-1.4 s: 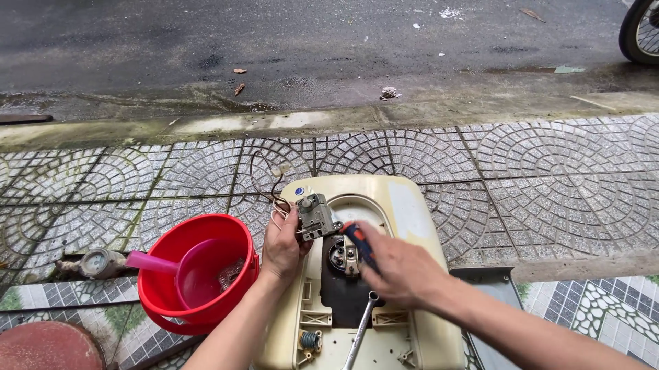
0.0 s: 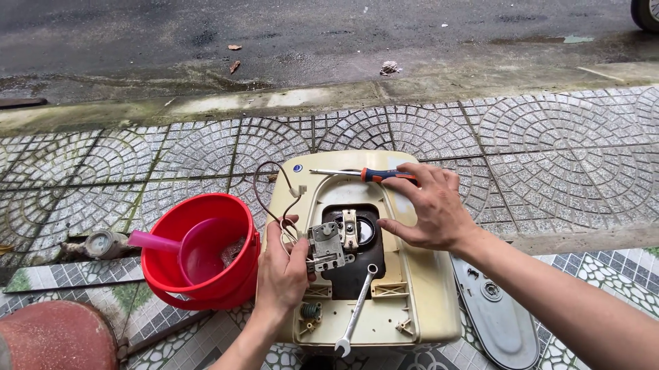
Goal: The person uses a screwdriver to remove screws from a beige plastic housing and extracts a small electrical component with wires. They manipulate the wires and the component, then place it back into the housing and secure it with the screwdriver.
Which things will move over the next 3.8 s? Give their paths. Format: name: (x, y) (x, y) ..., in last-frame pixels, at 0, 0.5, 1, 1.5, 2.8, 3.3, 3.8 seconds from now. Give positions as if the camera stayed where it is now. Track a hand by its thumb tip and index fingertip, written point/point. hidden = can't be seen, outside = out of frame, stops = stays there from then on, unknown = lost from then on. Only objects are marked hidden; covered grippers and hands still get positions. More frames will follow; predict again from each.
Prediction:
grey electrical component with wires: (326, 247) (321, 244) (323, 245) (353, 265) (351, 274) stops
silver combination wrench: (357, 309) (357, 309) (360, 302) (396, 280) (411, 292) (437, 199) (422, 176)
left hand: (298, 235)/(298, 224) (293, 236)/(294, 226) (297, 236)/(297, 223) (334, 252)/(327, 252) (345, 300)/(362, 254) (410, 266)/(416, 199) (438, 195)/(417, 184)
right hand: (380, 224)/(384, 179) (380, 250)/(387, 233) (350, 349)/(353, 345) (378, 302)/(398, 272) (378, 305)/(394, 286) (408, 204)/(418, 213) (399, 218)/(412, 195)

